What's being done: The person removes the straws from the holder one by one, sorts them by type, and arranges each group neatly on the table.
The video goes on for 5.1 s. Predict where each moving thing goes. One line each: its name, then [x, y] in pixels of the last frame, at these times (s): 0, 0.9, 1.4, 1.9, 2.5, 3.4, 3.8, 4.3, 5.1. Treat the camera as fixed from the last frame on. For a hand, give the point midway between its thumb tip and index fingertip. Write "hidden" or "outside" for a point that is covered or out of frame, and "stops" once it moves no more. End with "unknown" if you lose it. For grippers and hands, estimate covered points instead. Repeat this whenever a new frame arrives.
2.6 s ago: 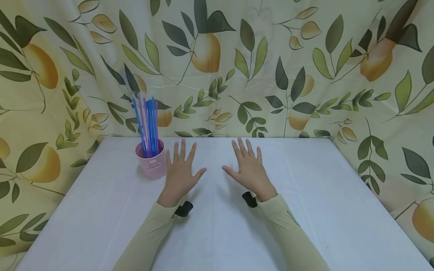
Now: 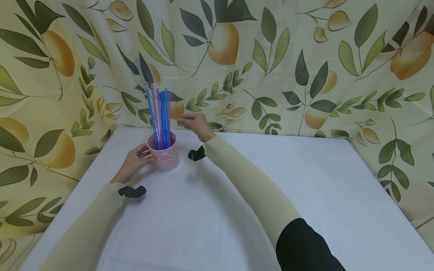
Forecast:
purple bendy straw: hidden [166, 121] [167, 123] [174, 116] [187, 94] [260, 138] [285, 163] [287, 173] [282, 178]
right hand: [185, 119] [175, 124] [176, 124] [181, 116] [194, 94] [263, 127] [289, 150] [291, 161] [285, 165]

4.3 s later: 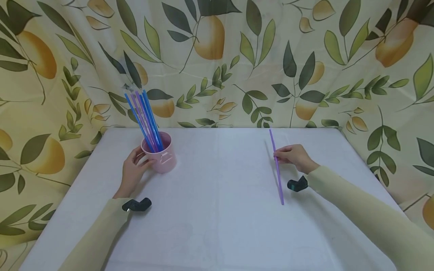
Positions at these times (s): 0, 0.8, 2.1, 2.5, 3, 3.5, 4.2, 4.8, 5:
purple bendy straw: [278, 166] [273, 172] [269, 170] stops
right hand: [282, 153] [277, 158] [283, 140] [279, 117] [231, 101] [186, 108] [166, 115] [161, 121] [161, 122]

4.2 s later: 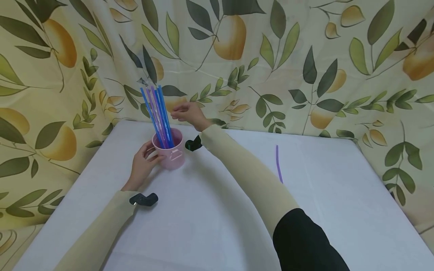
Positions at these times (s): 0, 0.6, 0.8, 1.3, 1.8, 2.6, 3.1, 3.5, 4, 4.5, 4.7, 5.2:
light blue wrapped straw: hidden hidden [167, 117] [167, 116] [170, 110] [177, 81] [192, 75] [217, 86] [260, 105] [300, 137] [307, 154] [308, 172]
right hand: [180, 112] [174, 118] [174, 120] [175, 120] [177, 113] [183, 80] [198, 75] [221, 87] [259, 105] [298, 131] [305, 144] [309, 161]

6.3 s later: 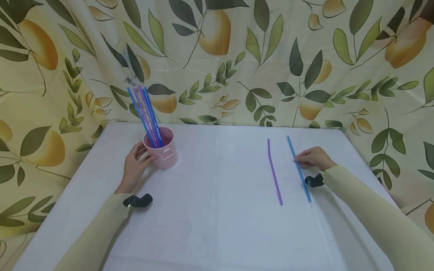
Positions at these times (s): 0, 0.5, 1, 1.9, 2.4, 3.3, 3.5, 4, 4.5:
right hand: [303, 160] [304, 159] [307, 147] [275, 106] [207, 105] [169, 116] [166, 117] [162, 118] [164, 114]

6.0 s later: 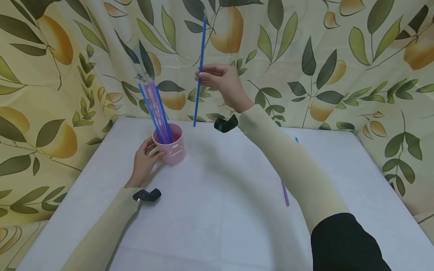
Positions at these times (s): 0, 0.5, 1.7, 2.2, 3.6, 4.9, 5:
darker blue wrapped straw: [200, 74] [238, 92] [285, 154] [297, 162] [315, 168] stops
right hand: [206, 72] [243, 90] [291, 144] [302, 149] [317, 158] [321, 149] [321, 145]

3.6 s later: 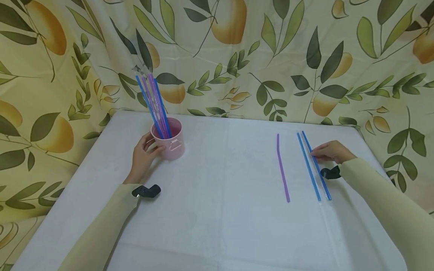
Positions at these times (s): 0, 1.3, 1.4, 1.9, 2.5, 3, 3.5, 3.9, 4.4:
right hand: [319, 154] [324, 145] [324, 141] [302, 126] [243, 109] [195, 104] [179, 104] [172, 103] [169, 102]

